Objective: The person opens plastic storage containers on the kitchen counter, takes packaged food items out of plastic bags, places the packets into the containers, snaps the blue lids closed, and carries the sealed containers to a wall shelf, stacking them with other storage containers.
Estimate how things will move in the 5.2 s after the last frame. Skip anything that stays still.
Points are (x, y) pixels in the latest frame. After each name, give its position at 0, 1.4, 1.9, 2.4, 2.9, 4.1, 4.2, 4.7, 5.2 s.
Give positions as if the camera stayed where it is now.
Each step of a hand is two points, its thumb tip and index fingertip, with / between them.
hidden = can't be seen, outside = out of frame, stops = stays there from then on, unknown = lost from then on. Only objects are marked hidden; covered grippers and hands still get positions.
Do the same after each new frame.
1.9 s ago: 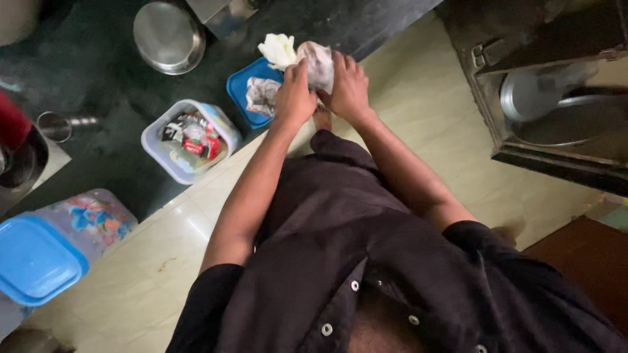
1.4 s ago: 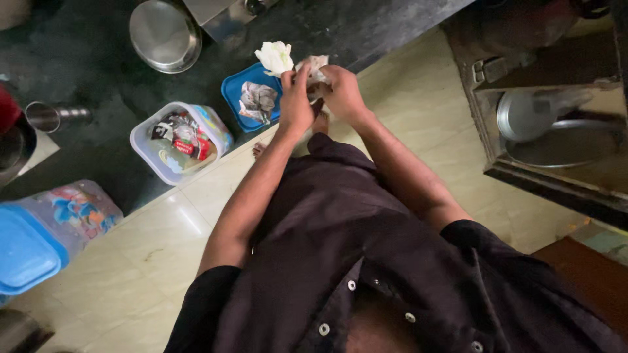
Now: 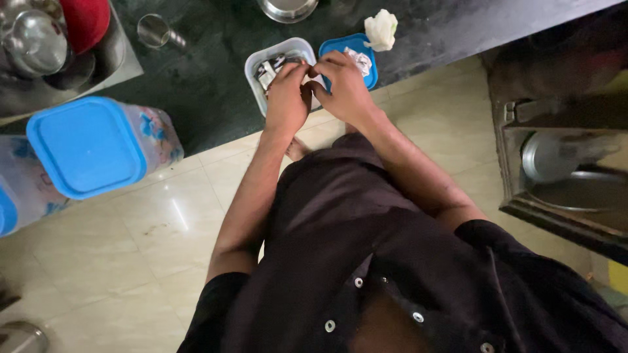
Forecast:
cream knotted plastic pouch: (381, 29) (356, 15) (298, 84) (303, 81) (295, 89) stops
crumpled printed paper packet: (359, 62) (359, 62) (359, 62) (359, 62) (360, 66) (331, 44) (308, 52) (278, 72) (277, 77)
left hand: (306, 87)/(311, 65) (371, 13)/outside (281, 79)/(283, 67) (294, 97)/(304, 92) (358, 74)/(358, 48) (341, 63)/(320, 33) (320, 70)/(296, 43) (285, 85)/(283, 75) (306, 81)/(305, 79)
right hand: (313, 87)/(312, 74) (367, 27)/(370, 5) (299, 84)/(291, 56) (307, 105)/(311, 98) (357, 70)/(357, 51) (352, 55)/(348, 21) (326, 61)/(322, 26) (292, 74)/(291, 72) (336, 60)/(337, 52)

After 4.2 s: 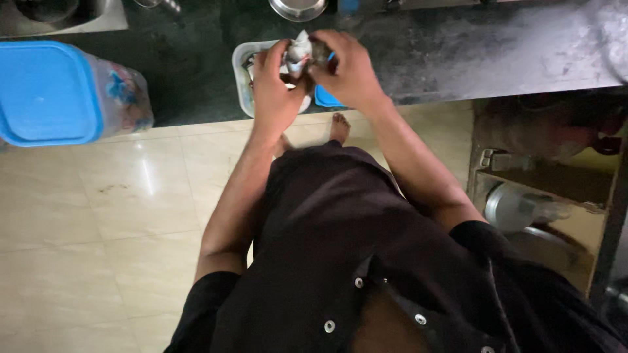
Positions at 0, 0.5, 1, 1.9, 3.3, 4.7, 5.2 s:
small clear floral plastic container: (253, 78) (253, 78) (253, 78) (253, 78) (273, 82) (165, 197) (49, 282)
small blue square lid: (332, 86) (332, 86) (332, 86) (372, 58) (273, 76) (156, 189) (42, 277)
crumpled printed paper packet: (299, 55) (267, 66) (265, 71) (265, 71) hidden hidden hidden
left hand: (307, 76)/(288, 43) (271, 81)/(270, 70) (290, 83)/(290, 81) (370, 59)/(359, 48) (242, 61)/(241, 53) (186, 216)/(139, 219) (76, 297)/(20, 317)
right hand: (314, 69)/(317, 34) (281, 72)/(279, 69) (327, 70)/(330, 63) (408, 47)/(401, 51) (296, 47)/(289, 32) (195, 207)/(150, 159) (91, 276)/(13, 256)

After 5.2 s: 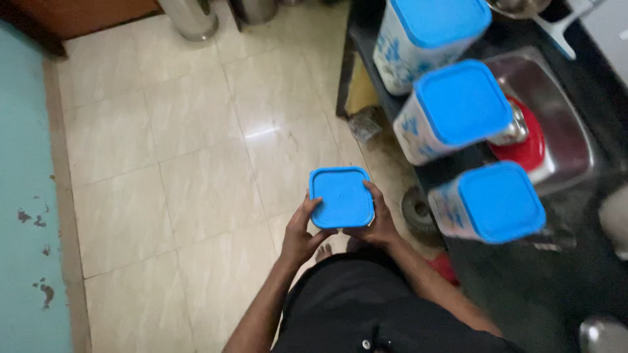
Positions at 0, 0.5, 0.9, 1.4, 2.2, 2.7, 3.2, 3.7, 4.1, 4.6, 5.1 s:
small clear floral plastic container: (341, 206) (298, 94) outside outside outside outside outside outside outside outside hidden
small blue square lid: (341, 197) (298, 84) outside outside outside outside outside outside outside hidden hidden
left hand: (336, 232)/(319, 197) (298, 115)/(264, 80) (280, 14)/outside outside outside outside outside outside outside outside outside
right hand: (344, 233)/(366, 182) (303, 116)/(318, 66) (284, 20)/outside outside outside outside outside outside outside outside outside

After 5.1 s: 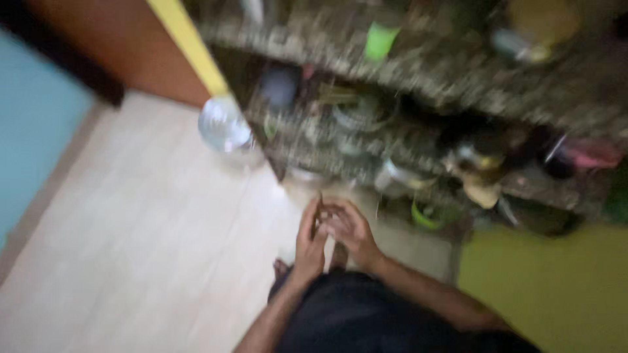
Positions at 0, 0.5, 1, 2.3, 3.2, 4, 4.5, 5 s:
left hand: (326, 225)/(317, 199) (168, 314)/(156, 289) outside outside outside outside outside outside
right hand: (331, 229)/(328, 202) (174, 312)/(168, 292) outside outside outside outside outside outside

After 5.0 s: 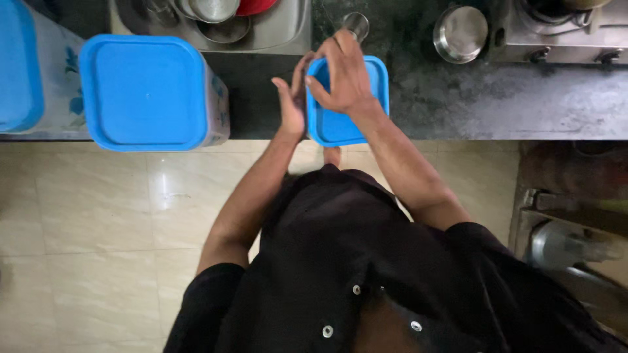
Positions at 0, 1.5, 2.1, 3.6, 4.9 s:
medium blue square lid: (347, 100) (423, 113) stops
small yellow and green spice packet: hidden (323, 97) (323, 97) (427, 102) (422, 115)
left hand: (270, 80)/(309, 55) (413, 148)/(408, 144) (411, 147)/(411, 138) (428, 121)/(420, 105) (348, 104)/(354, 90)
right hand: (310, 81)/(320, 56) (444, 144)/(455, 135) (429, 145)/(433, 139) (444, 108)/(447, 101) (367, 127)/(374, 104)

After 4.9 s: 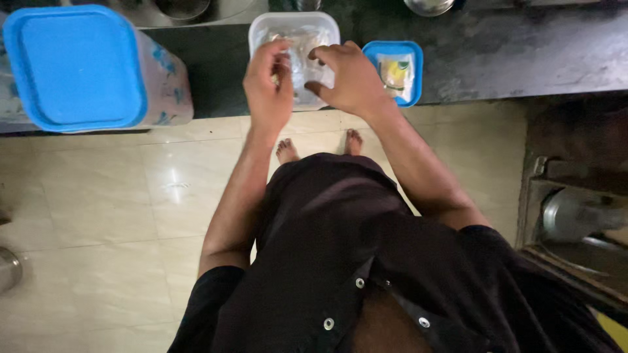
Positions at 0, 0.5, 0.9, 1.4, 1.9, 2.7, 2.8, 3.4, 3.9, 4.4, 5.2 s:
clear knotted plastic bag of food: (302, 67) (298, 65) (330, 54) (429, 62) (429, 73) (446, 64) (446, 64) (446, 64) (446, 64) (446, 64) hidden
large clear packet with yellow labels: (281, 68) (281, 68) (281, 68) (281, 68) (281, 68) (281, 68) (281, 68) (299, 64) (302, 68) (303, 67) (382, 41)
left hand: (285, 61)/(287, 43) (290, 88)/(282, 56) (322, 61)/(318, 23) (436, 62)/(450, 42) (431, 68)/(434, 44) (378, 54)/(384, 34) (334, 56)/(334, 33) (299, 73)/(265, 29) (293, 70)/(271, 29) (301, 68)/(274, 40) (368, 41)/(350, 8)
right hand: (314, 86)/(318, 59) (305, 64)/(311, 56) (335, 52)/(342, 41) (452, 55)/(440, 50) (456, 70)/(452, 71) (383, 55)/(382, 48) (349, 56)/(348, 49) (316, 76)/(316, 70) (326, 89)/(325, 80) (330, 70)/(331, 57) (440, 25)/(445, 21)

